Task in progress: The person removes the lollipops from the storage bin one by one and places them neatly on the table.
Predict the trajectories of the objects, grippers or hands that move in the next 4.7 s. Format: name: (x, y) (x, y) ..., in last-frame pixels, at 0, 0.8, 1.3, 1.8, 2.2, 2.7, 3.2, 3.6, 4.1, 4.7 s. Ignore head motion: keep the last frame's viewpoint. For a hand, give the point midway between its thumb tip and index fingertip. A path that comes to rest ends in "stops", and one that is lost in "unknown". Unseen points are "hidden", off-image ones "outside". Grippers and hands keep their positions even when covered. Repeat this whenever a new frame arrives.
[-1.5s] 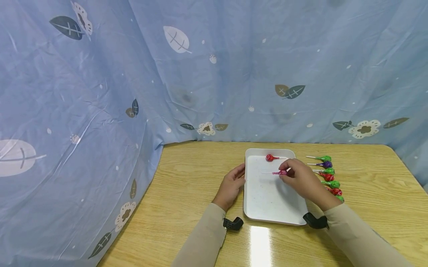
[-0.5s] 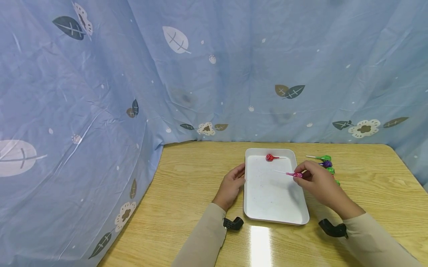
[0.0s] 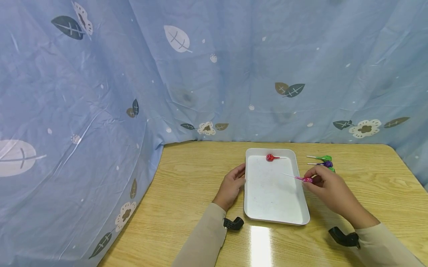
pink lollipop: (306, 179) (324, 189) (333, 197) (336, 202) (338, 207) stops
right hand: (306, 182) (325, 192) (334, 197) (336, 203) (338, 207) (340, 208) (341, 208) (344, 204) (343, 193) (326, 183)

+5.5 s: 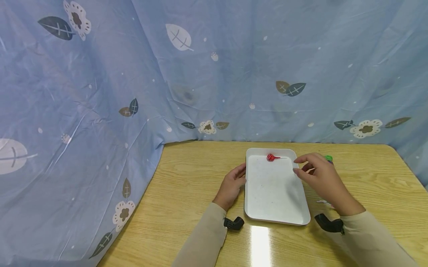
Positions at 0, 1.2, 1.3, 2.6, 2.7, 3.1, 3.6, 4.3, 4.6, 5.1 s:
red lollipop: (272, 157) (272, 157) (272, 157) (270, 157) (270, 158) (270, 159) (271, 163) (277, 157) stops
right hand: (296, 168) (275, 163) (273, 163) (267, 158) (267, 158) (269, 162) (269, 166) (274, 159) (278, 160) (278, 159)

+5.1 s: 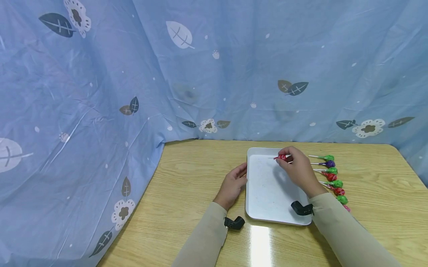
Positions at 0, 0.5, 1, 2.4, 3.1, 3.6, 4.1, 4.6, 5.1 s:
red lollipop: (282, 157) (283, 159) (287, 159) (307, 168) (326, 175) (340, 182) (347, 193) (347, 211) (346, 215)
right hand: (280, 158) (283, 160) (288, 159) (310, 169) (329, 175) (343, 182) (351, 193) (351, 210) (351, 215)

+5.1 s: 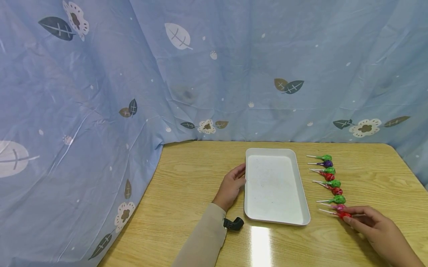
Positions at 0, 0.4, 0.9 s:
right hand: (349, 214) (351, 215) (362, 213)

